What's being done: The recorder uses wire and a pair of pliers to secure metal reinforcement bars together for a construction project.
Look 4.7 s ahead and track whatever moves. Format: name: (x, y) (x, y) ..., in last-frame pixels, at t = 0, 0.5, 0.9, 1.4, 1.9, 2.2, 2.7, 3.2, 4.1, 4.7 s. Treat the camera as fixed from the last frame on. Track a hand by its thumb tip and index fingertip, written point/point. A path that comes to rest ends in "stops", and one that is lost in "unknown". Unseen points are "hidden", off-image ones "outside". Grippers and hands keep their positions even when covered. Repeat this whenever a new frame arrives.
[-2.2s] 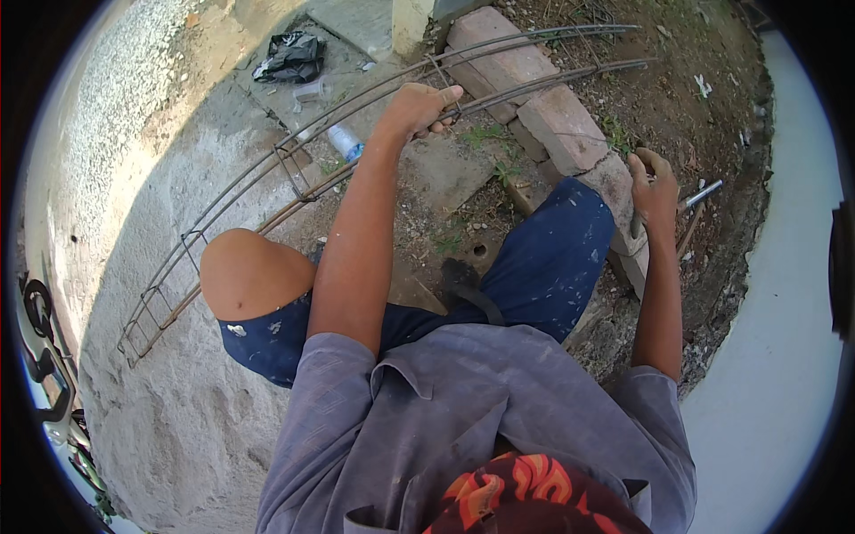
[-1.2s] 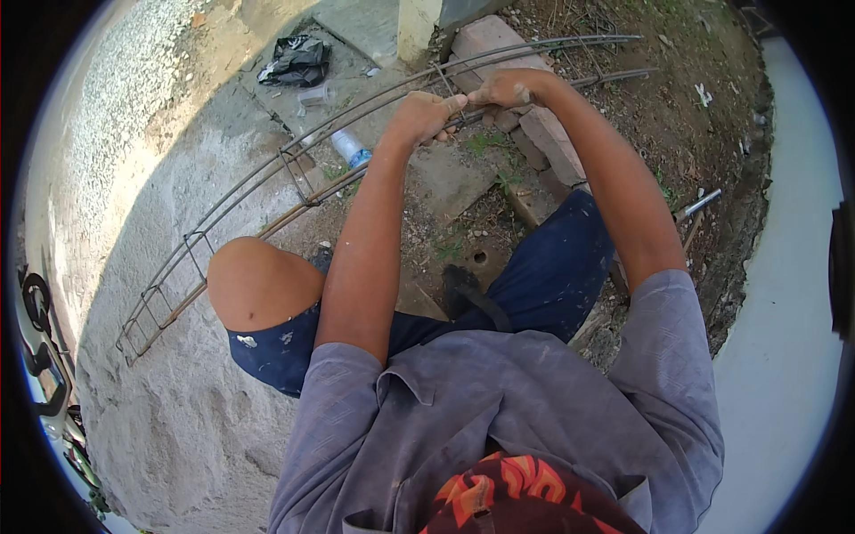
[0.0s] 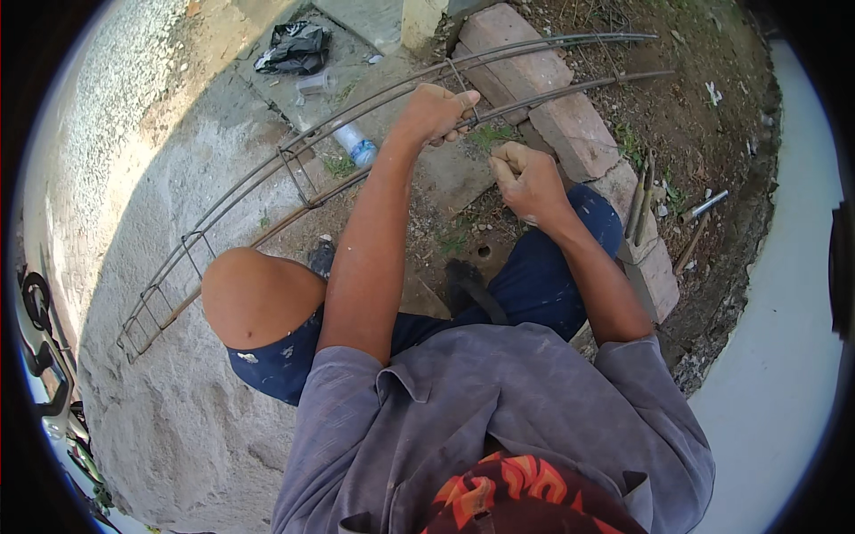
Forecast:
thin tie wire: (482, 140) (481, 146) (486, 168) (480, 115) (472, 114) (469, 116) (457, 130) (451, 129) (464, 124) (465, 138)
left hand: (479, 93)/(464, 122) (482, 95)/(462, 123) (478, 91)/(461, 113) (480, 87)/(455, 107) (484, 88)/(458, 92) (484, 87)/(459, 100) (445, 134)/(452, 135) (443, 119)/(433, 135) (463, 125)/(459, 126) (476, 154)/(476, 140)
right hand: (497, 163)/(495, 163) (505, 162)/(502, 159) (508, 194)/(509, 196) (491, 123)/(487, 122) (474, 120)/(468, 125) (463, 127)/(458, 123) (469, 125)/(467, 125) (466, 127)/(467, 124) (469, 126)/(471, 123) (469, 126)/(483, 127)

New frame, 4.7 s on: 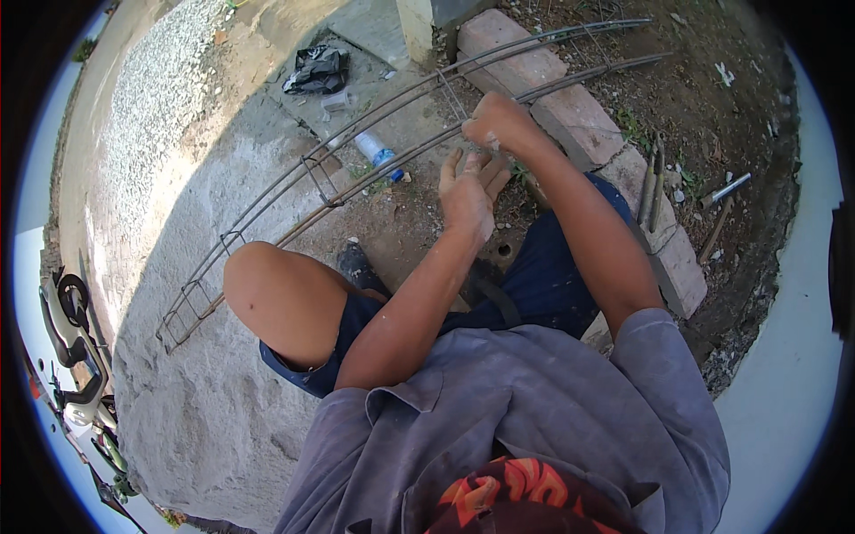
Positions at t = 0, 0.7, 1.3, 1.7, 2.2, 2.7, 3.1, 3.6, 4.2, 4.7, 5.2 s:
long-handled pliers: (653, 182) (653, 182) (659, 173) (680, 173) (526, 147) (529, 144) (519, 143) (510, 173) (536, 133) (520, 164) (511, 175)
thin tie wire: (468, 139) (463, 118) (474, 123) (474, 123) (481, 122) (487, 117) (477, 121) (473, 123) (480, 123) (471, 122) (472, 123)
left hand: (474, 151)/(476, 139) (455, 95)/(458, 115) (477, 109)/(453, 130) (478, 109)/(458, 131) (479, 105)/(457, 131) (483, 105)/(459, 130) stops
right hand: (468, 127)/(483, 127) (469, 127)/(475, 134) (647, 170)/(666, 171) (669, 184)/(671, 164) (568, 186)/(539, 139) (552, 184)/(531, 136) (562, 180)/(528, 126) (515, 216)/(513, 189) (578, 148)/(559, 117) (538, 206)/(542, 180) (532, 191)/(523, 211)

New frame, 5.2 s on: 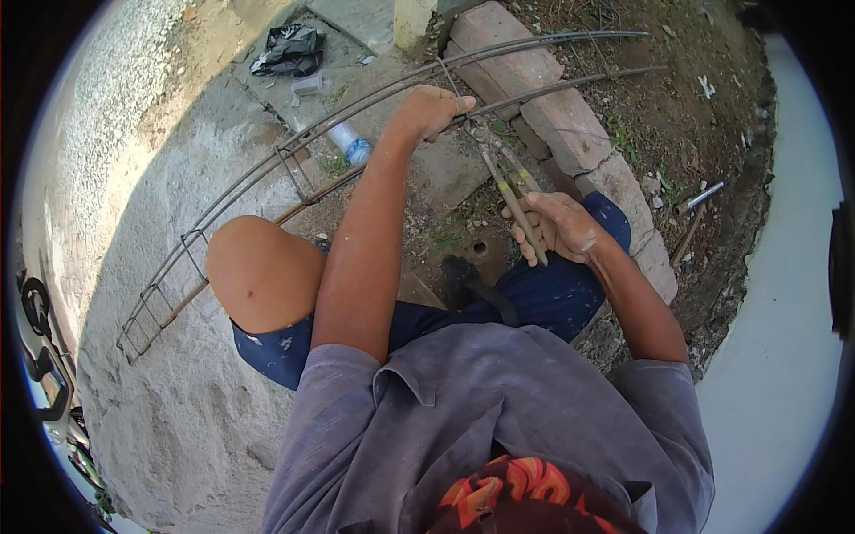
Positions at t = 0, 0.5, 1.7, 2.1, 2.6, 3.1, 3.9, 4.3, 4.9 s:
long-handled pliers: (510, 178) (519, 163) (513, 164) (505, 193) (544, 202) (642, 176) (649, 184) stops
left hand: (475, 97)/(452, 121) (472, 99)/(450, 120) (476, 98)/(453, 123) (477, 103)/(447, 121) (461, 128)/(450, 113) (442, 105)/(441, 112) (455, 120)/(459, 111) (469, 121)/(463, 111) (456, 120)/(452, 114)
right hand: (528, 193)/(515, 213) (543, 176)/(525, 175) (545, 199)/(534, 161) (507, 229)/(492, 209) (537, 250)/(523, 216) (633, 192)/(646, 174) (481, 128)/(490, 133) (479, 112)/(477, 99) (450, 102)/(452, 104)

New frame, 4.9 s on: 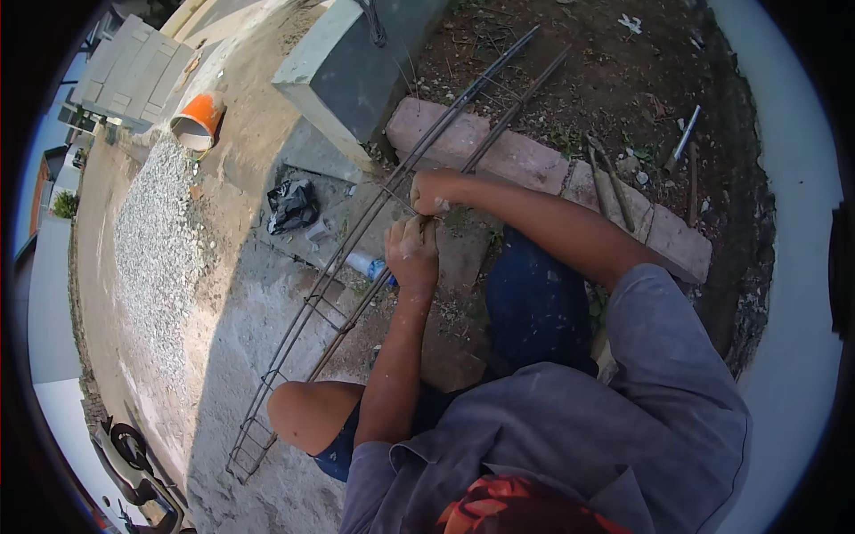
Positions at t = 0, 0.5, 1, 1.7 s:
long steel rebar cage: (351, 274) (361, 271) (348, 285) (334, 314)
thin tie wire: hidden hidden (597, 127) (334, 252)
left hand: (434, 223)/(427, 220) (435, 219)/(422, 216) (472, 196)/(462, 198) (258, 226)/(270, 213)
right hand: (427, 207)/(432, 206) (443, 212)/(421, 208) (589, 146)/(594, 141) (383, 260)/(381, 254)

